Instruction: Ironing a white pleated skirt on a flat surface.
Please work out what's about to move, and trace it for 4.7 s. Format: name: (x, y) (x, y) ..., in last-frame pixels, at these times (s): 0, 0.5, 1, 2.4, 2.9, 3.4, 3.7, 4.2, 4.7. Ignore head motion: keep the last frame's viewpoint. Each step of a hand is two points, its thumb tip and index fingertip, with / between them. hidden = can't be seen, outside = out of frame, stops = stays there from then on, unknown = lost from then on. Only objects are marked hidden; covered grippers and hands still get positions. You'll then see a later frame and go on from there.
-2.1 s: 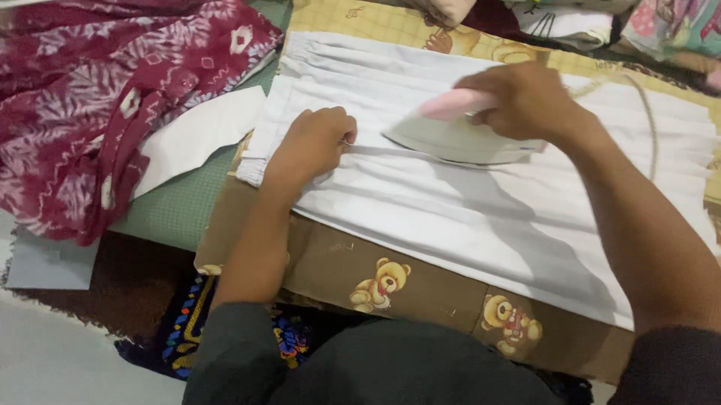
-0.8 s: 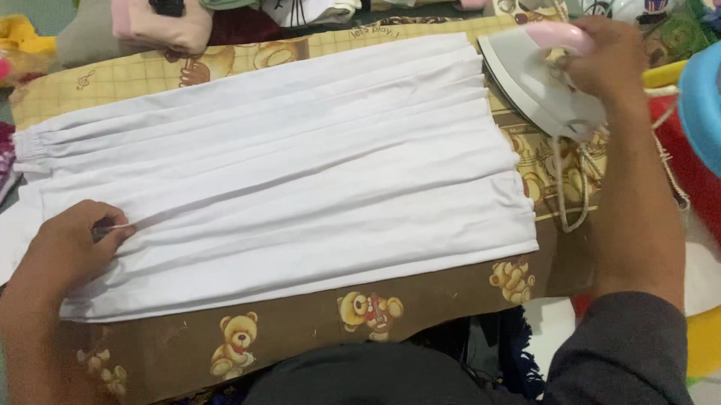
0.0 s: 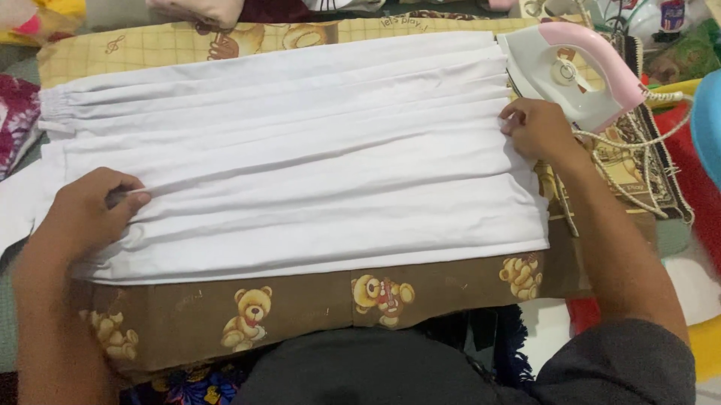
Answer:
pink and white iron: (571, 77) (571, 77) (571, 77) (509, 75) (512, 69) (407, 107) (328, 136) (227, 160) (245, 156)
white pleated skirt: (299, 160) (296, 165) (299, 164) (285, 160) (289, 158) (289, 160) (277, 171) (296, 176) (295, 172)
left hand: (147, 200)/(133, 188) (134, 185)/(123, 183) (126, 190)/(112, 191) (89, 187)/(87, 185) (64, 186)/(62, 188) (127, 202)/(120, 184) (121, 210)/(105, 185) (94, 199)/(88, 185) (91, 207)/(86, 178)
right hand: (506, 129)/(504, 118) (500, 110)/(502, 109) (501, 110)/(505, 110) (516, 36)/(545, 27) (528, 46)/(551, 26) unknown

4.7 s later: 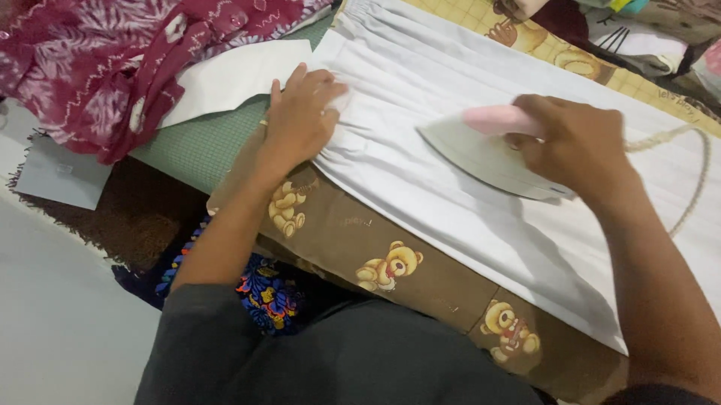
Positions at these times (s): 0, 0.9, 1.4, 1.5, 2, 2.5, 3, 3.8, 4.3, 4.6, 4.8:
pink and white iron: (501, 152) (417, 120) (463, 140) (449, 140) (582, 195) (720, 266) (589, 211) (489, 163) (708, 267) (705, 268) (624, 224)
white pleated skirt: (507, 186) (517, 165) (508, 186) (503, 192) (476, 172) (490, 177) (515, 199) (503, 194) (494, 183) (498, 187) (508, 194)
left hand: (332, 115)/(343, 90) (297, 86)/(292, 77) (322, 100)/(318, 93) (318, 101)/(312, 93) (315, 108)/(305, 104) (382, 130)/(386, 96) (356, 93)/(364, 71) (341, 89)/(348, 64) (344, 91)/(351, 70) stops
right hand: (514, 139)/(514, 104) (415, 105)/(420, 77) (462, 126)/(468, 102) (446, 127)/(451, 105) (594, 191)/(596, 170) outside (615, 205)/(621, 181) (497, 152)/(496, 130) outside outside (655, 221)/(654, 193)

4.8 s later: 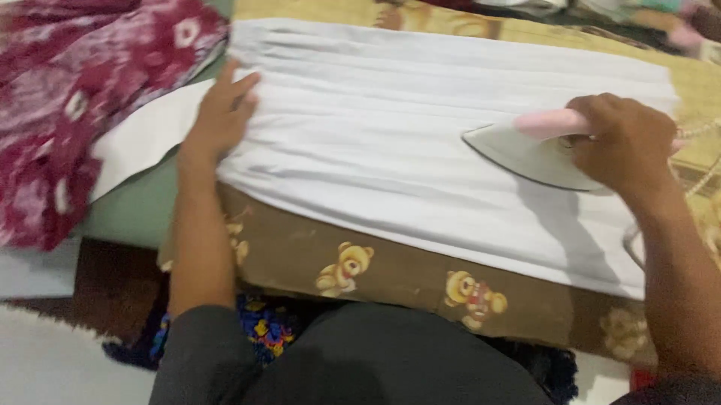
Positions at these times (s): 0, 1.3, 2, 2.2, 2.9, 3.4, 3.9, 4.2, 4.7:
pink and white iron: (548, 151) (641, 153) outside outside outside outside (714, 135) (653, 118) (653, 150)
white pleated skirt: (445, 152) (425, 137) (439, 141) (434, 136) (432, 143) (419, 137) (412, 141) stops
left hand: (254, 98)/(255, 77) (244, 93)/(252, 73) (305, 125)/(305, 115) (309, 121)/(311, 111) (312, 129)/(309, 124) (319, 125)/(304, 138) (324, 136)/(307, 136) (325, 133)/(307, 131) (317, 132)/(300, 129)
right hand: (579, 139)/(569, 112) (663, 144)/(675, 119) outside (632, 152)/(636, 134) (643, 171)/(637, 166) (640, 181)/(627, 167) outside (690, 115)/(702, 90) (688, 146)/(688, 126)

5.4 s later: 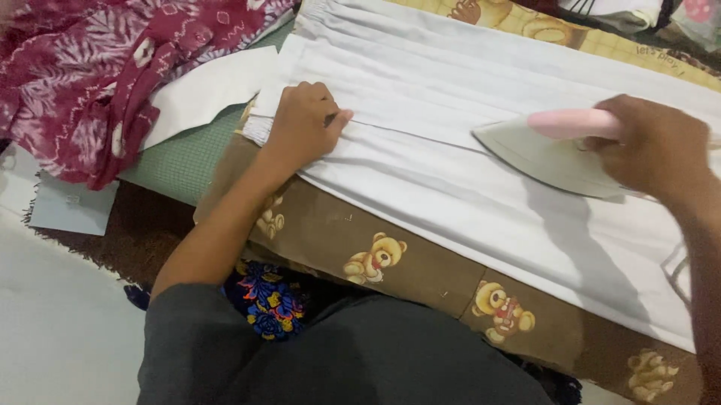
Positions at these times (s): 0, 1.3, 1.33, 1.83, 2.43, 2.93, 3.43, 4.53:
pink and white iron: (561, 154) (625, 172) (647, 180) (704, 207) (485, 132) (676, 196) (653, 193) (443, 121)
white pleated skirt: (479, 163) (489, 160) (488, 160) (484, 156) (481, 155) (487, 154) (502, 154) (518, 169)
left hand: (349, 116)/(335, 122) (310, 106)/(316, 91) (310, 106)/(316, 91) (311, 108)/(317, 98) (311, 106)/(318, 95) (308, 104)/(315, 92) (308, 95)/(313, 74) (303, 91)/(304, 68)
right hand: (599, 147)/(597, 126) (664, 172)/(657, 147) (685, 181)/(681, 153) outside (490, 121)/(484, 95) (715, 195)/outside (655, 186)/(658, 167) (467, 106)/(462, 82)

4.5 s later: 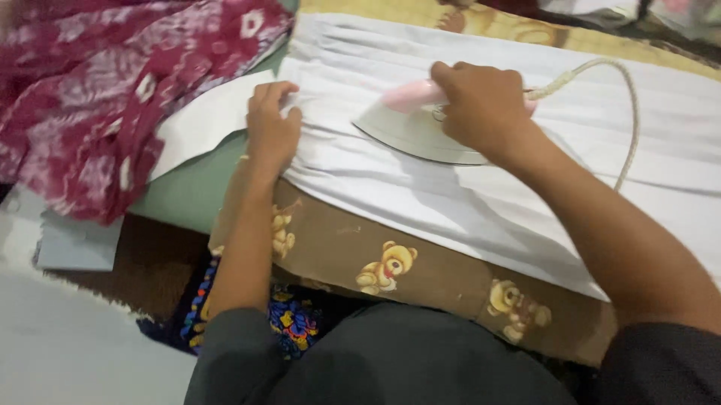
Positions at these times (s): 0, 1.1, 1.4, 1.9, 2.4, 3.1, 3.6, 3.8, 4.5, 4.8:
pink and white iron: (430, 124) outside outside outside stops
white pleated skirt: (507, 163) (469, 155) (476, 148) (489, 150) (495, 151) (486, 149) (485, 149) (487, 151) (501, 161) (486, 162)
left hand: (293, 110)/(292, 88) (345, 120)/(344, 114) (366, 117)/(366, 107) (367, 120)/(362, 111) (361, 119)/(365, 119) (405, 138)/(403, 122) (422, 138)/(428, 132) (424, 142)/(421, 132) (406, 138)/(403, 135) (410, 131)/(394, 135)
right hand: (451, 108)/(444, 86) outside outside (719, 176)/(712, 169) outside outside (717, 200)/(717, 197) (720, 204)/(714, 189) (705, 213)/(687, 183) (674, 203)/(681, 184)

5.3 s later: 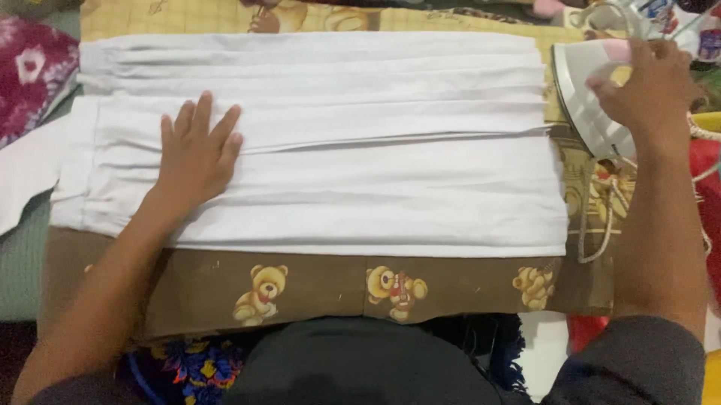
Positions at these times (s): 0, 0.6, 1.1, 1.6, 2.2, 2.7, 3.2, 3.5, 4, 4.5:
pink and white iron: (608, 96) (552, 91) (535, 114) (367, 126) (146, 154) (140, 145) (203, 134) (241, 134) (494, 121) (467, 127)
white pleated skirt: (318, 144) (315, 146) (322, 146) (329, 155) (326, 158) (345, 146) (352, 151) (343, 149) stops
left hand: (239, 141)/(237, 110) (235, 142)/(230, 110) (209, 139)/(177, 99) (156, 153)/(141, 140) (128, 147)/(116, 145) (97, 134)/(101, 122) (129, 140)/(116, 116) (120, 148)/(108, 122) (119, 154)/(110, 130) (122, 157)/(111, 134)
right hand: (599, 87)/(632, 50) (584, 76)/(580, 42) (569, 102)/(562, 85) (449, 82)/(435, 67) (250, 111)/(225, 80) (215, 102)/(187, 72) (272, 101)/(252, 77) (279, 109)/(254, 91) (527, 112)/(513, 79) (490, 111)/(483, 83)

